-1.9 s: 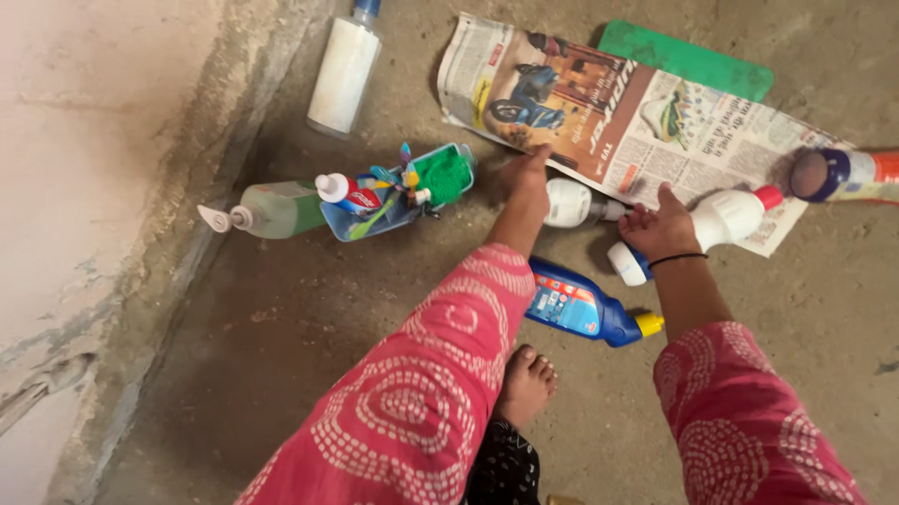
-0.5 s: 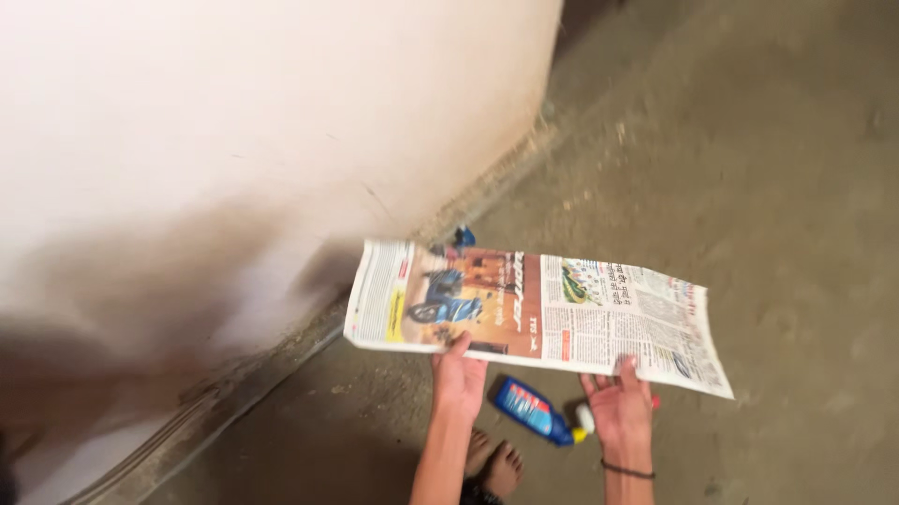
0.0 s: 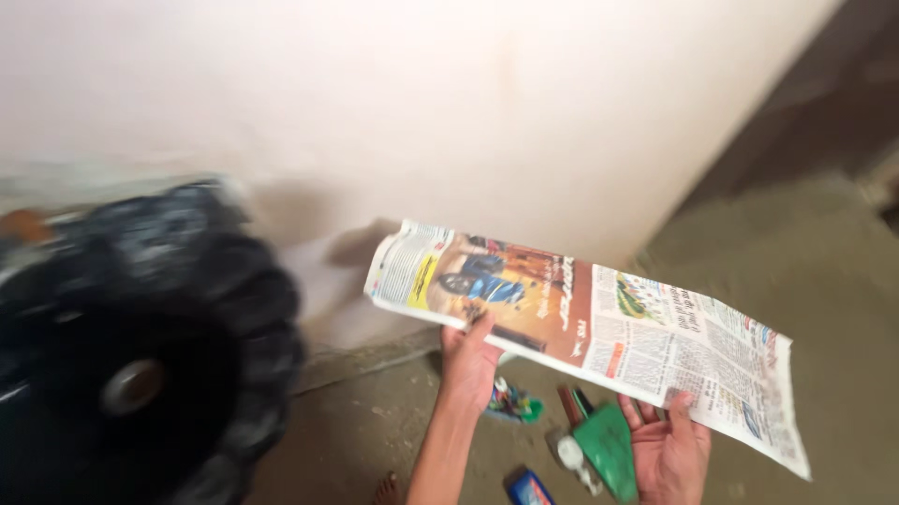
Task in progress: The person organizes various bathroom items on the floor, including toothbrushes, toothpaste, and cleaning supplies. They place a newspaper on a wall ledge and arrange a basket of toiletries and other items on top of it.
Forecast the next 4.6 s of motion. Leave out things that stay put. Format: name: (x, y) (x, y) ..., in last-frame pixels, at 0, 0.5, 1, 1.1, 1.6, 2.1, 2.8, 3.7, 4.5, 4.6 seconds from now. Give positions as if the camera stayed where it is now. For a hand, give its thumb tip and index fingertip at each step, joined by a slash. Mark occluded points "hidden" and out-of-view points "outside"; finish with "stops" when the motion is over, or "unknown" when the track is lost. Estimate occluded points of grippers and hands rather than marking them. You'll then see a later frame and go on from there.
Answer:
folded newspaper with orange ad: (587, 320) (381, 178) outside outside outside outside (235, 170) stops
left hand: (490, 313)/(478, 294) (215, 180)/(218, 153) outside/(168, 3) outside/(190, 29) (148, 4)/(193, 34) (153, 2)/(207, 60) (217, 65)/outside (568, 366)/(540, 302) (539, 447)/(539, 398) (528, 443)/(528, 398)
right hand: (685, 394)/(684, 370) (510, 224)/(517, 178) outside outside outside outside (411, 67)/(458, 62) (578, 390)/(652, 388) (554, 463)/(588, 428) (547, 461)/(580, 426)

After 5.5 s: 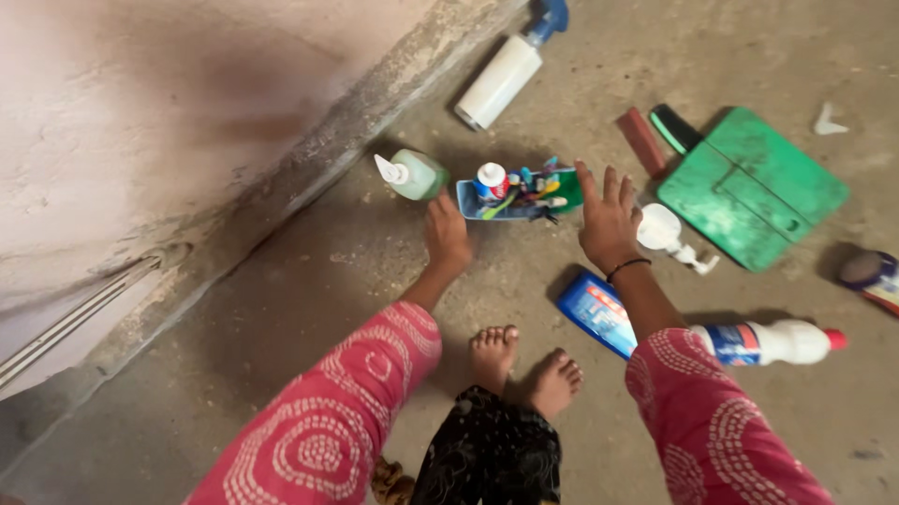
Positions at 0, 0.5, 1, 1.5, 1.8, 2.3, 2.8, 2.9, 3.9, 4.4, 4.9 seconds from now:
blue basket of toothbrushes and toothpaste: (520, 195) (532, 204) (560, 253) (474, 501) hidden hidden hidden hidden hidden hidden hidden
left hand: (471, 234)/(447, 190) (489, 231)/(480, 179) (509, 295)/(483, 227) (418, 474)/(346, 324) outside unknown
right hand: (590, 234)/(583, 168) (575, 216)/(588, 171) (605, 253)/(730, 190) (564, 363)/(723, 236) unknown

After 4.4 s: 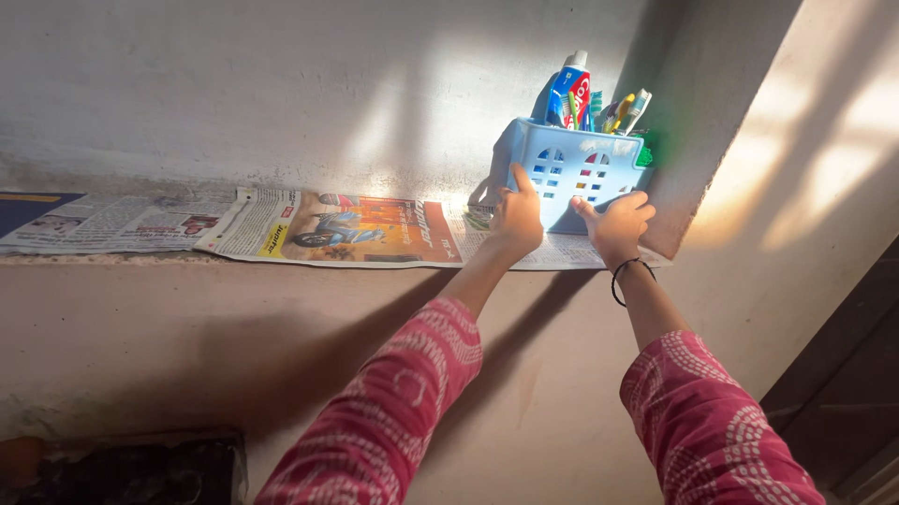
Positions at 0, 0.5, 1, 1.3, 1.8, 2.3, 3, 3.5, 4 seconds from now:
left hand: (530, 222)/(508, 166) (579, 297)/(573, 241) (658, 497)/(641, 438) outside outside outside outside outside outside
right hand: (571, 203)/(627, 200) (599, 272)/(662, 242) (659, 489)/(728, 447) outside outside outside outside outside outside

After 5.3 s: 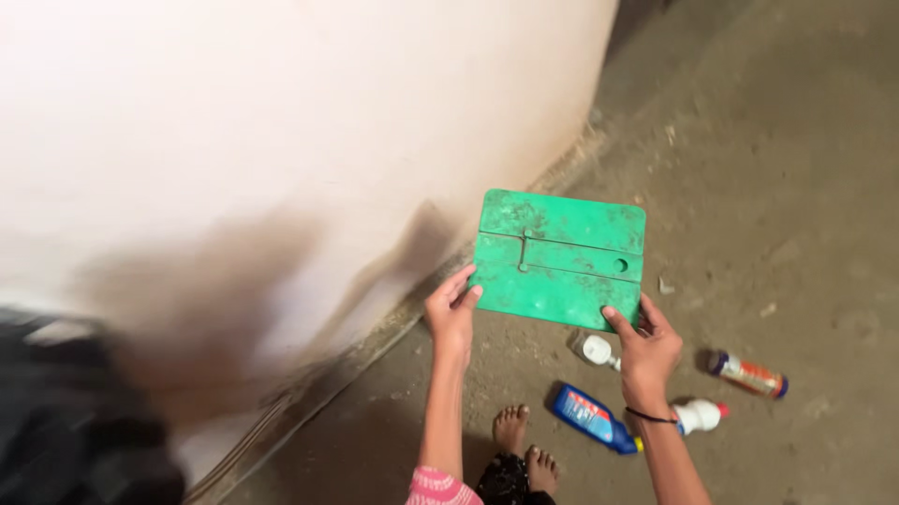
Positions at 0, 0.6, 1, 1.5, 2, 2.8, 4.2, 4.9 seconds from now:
green rectangular plastic mirror: (559, 260) (339, 212) outside hidden outside outside stops
left hand: (480, 290)/(471, 268) (166, 309)/(150, 280) outside outside outside outside (578, 304)/(566, 278) (565, 294)/(561, 273)
right hand: (606, 309)/(630, 289) (450, 244)/(461, 212) outside/(13, 59) outside outside outside (583, 315)/(617, 298) (604, 326)/(620, 308)

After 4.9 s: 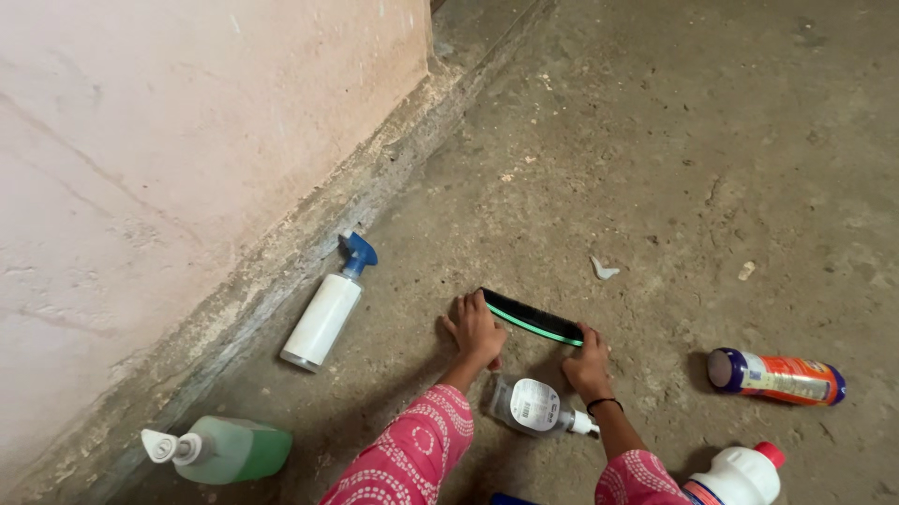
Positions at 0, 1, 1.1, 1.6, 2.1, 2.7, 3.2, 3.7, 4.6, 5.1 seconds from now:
black and green comb: (532, 318) (533, 300) (534, 287) (482, 193) hidden hidden hidden hidden hidden hidden
left hand: (495, 325)/(479, 292) (453, 268)/(442, 253) (445, 248)/(431, 234) (247, 118)/(204, 111) unknown
right hand: (567, 359)/(581, 323) (634, 308)/(655, 294) (665, 295)/(680, 278) (707, 188)/(713, 159) unknown

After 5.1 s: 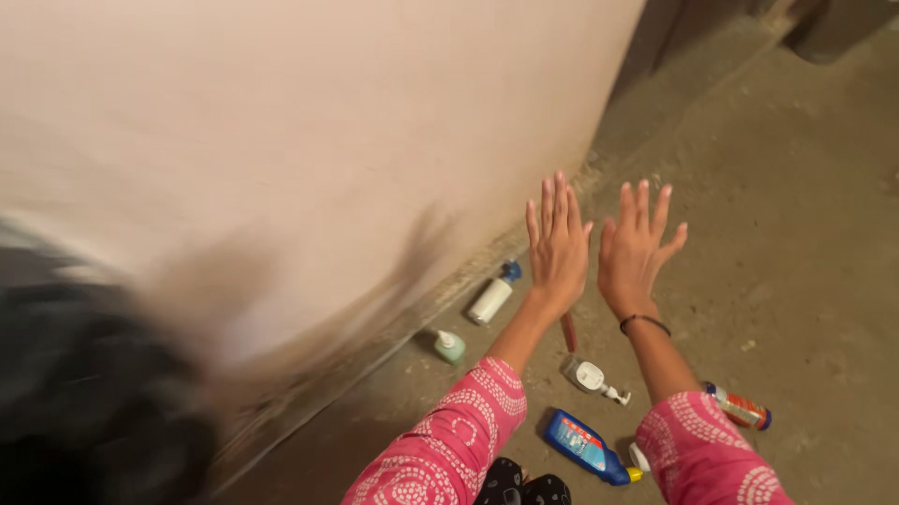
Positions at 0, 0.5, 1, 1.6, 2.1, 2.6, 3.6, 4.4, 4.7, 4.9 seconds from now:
small red comb: (569, 331) (569, 331) (570, 308) (560, 304) (576, 269) (582, 216) outside outside hidden hidden
left hand: (592, 225)/(569, 185) (574, 322)/(574, 296) (561, 330)/(557, 324) (556, 290)/(547, 285) (564, 257)/(565, 260) (562, 214)/(541, 198) outside outside outside (191, 106)/(111, 52)
right hand: (608, 223)/(627, 187) (581, 320)/(612, 307) (559, 330)/(570, 314) (560, 304)/(559, 298) (589, 282)/(600, 283) (618, 229)/(633, 233) outside outside outside (361, 64)/outside

